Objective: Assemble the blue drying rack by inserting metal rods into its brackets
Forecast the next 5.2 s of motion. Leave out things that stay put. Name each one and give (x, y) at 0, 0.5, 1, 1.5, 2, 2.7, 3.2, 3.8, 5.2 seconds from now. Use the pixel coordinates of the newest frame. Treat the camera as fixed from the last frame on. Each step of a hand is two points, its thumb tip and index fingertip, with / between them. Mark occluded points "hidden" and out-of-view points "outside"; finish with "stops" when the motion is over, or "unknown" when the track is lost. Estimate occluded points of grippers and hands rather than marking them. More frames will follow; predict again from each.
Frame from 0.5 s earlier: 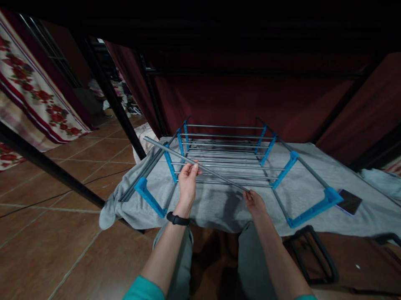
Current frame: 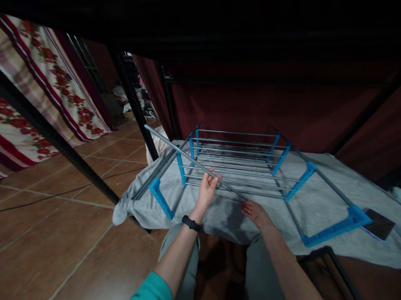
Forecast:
silver metal rod: (199, 166) (199, 156) (218, 129) (263, 159) (232, 186) (230, 192) (233, 193) (238, 195) (234, 192)
left hand: (219, 178)/(215, 171) (221, 182)/(219, 173) (217, 180)/(218, 167) (213, 189)/(222, 179) (205, 193)/(216, 185) (201, 192)/(207, 189) (194, 191)/(195, 190) (189, 188)/(185, 186) (197, 184)/(193, 183)
right hand: (246, 203)/(246, 203) (235, 207)/(235, 207) (239, 202)/(237, 199) (245, 197)/(245, 194) (256, 192)/(256, 189) (267, 191)/(268, 194) (272, 194)/(274, 197) (275, 199)/(276, 199) (273, 199)/(273, 198)

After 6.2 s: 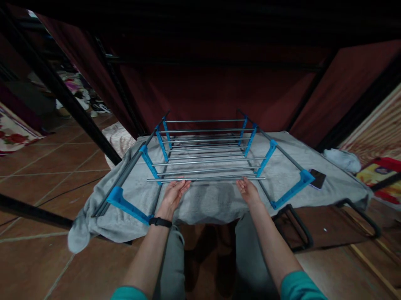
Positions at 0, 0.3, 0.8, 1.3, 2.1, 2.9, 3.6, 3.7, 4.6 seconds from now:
silver metal rod: (210, 179) (206, 177) (209, 178) (209, 178) (208, 180) (206, 179) (205, 176) (206, 174) (195, 167)
left hand: (186, 182)/(182, 180) (185, 181)/(181, 181) (182, 181)/(182, 180) (186, 182)/(184, 180) (192, 180)/(191, 179) (195, 180)/(193, 177) (200, 175)/(198, 172) (200, 174)/(198, 170) (196, 166)/(195, 163)
right hand: (243, 179)/(245, 179) (247, 177)/(248, 177) (258, 177)/(259, 176) (260, 176)/(265, 176) (260, 181)/(266, 181) (258, 186)/(263, 184) (254, 190)/(256, 186) (253, 190)/(255, 186) (241, 188)/(243, 187)

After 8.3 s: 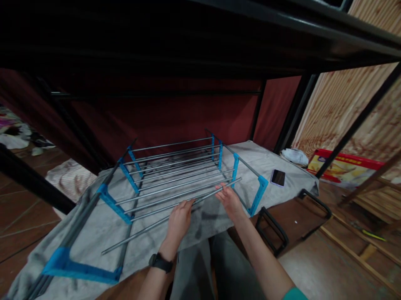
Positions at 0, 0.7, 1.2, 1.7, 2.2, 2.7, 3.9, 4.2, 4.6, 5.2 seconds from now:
silver metal rod: (185, 208) (188, 207) (193, 200) (189, 204) (180, 205) (174, 207) (157, 198) (157, 196) (163, 198) (162, 199)
left hand: (190, 208)/(197, 200) (171, 218)/(175, 213) (143, 228)/(140, 226) (131, 216)/(131, 217) (121, 212)/(122, 217) (130, 203)/(127, 201) (151, 194)/(149, 199) (158, 193)/(155, 196) (174, 195)/(169, 197) (182, 199)/(174, 200)
right hand: (224, 188)/(222, 185) (212, 193)/(213, 194) (212, 191)/(213, 193) (223, 196)/(222, 195) (238, 197)/(240, 192) unknown

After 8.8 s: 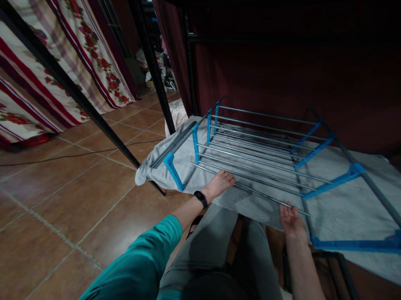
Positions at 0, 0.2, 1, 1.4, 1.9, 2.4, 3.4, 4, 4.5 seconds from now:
left hand: (232, 183)/(234, 187) (229, 181)/(231, 185) (212, 175)/(216, 177) (206, 172)/(205, 170) (201, 168)/(198, 165) unknown
right hand: (292, 207)/(293, 207) (292, 207)/(293, 207) (293, 203)/(297, 205) (295, 202)/(298, 205) (298, 202)/(298, 208) (298, 203)/(299, 206) (295, 203)/(296, 205) (294, 205)/(296, 206) (292, 209)/(295, 207)

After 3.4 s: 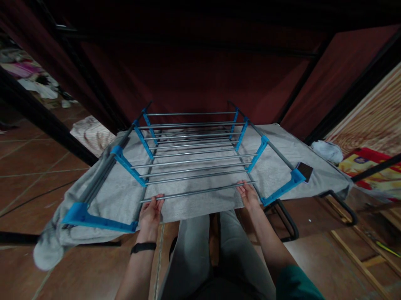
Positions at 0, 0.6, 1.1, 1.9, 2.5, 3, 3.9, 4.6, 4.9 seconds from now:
silver metal rod: (200, 192) (201, 191) (202, 192) (203, 193) (201, 191) (200, 190) (200, 191) (183, 183) (158, 163)
left hand: (156, 199)/(153, 201) (158, 199)/(156, 198) (160, 198)/(158, 199) (159, 199)/(159, 202) (161, 198)/(158, 200) (169, 197)/(165, 199) (168, 196)/(168, 196) (189, 185)/(185, 180) (202, 185)/(198, 175)
right hand: (244, 182)/(245, 183) (244, 184)/(245, 183) (244, 187)/(245, 184) (243, 187)/(244, 185) (243, 184)/(243, 184) (243, 182)/(245, 183) (243, 182)/(245, 185) (238, 188)/(239, 189) (221, 195)/(222, 193)

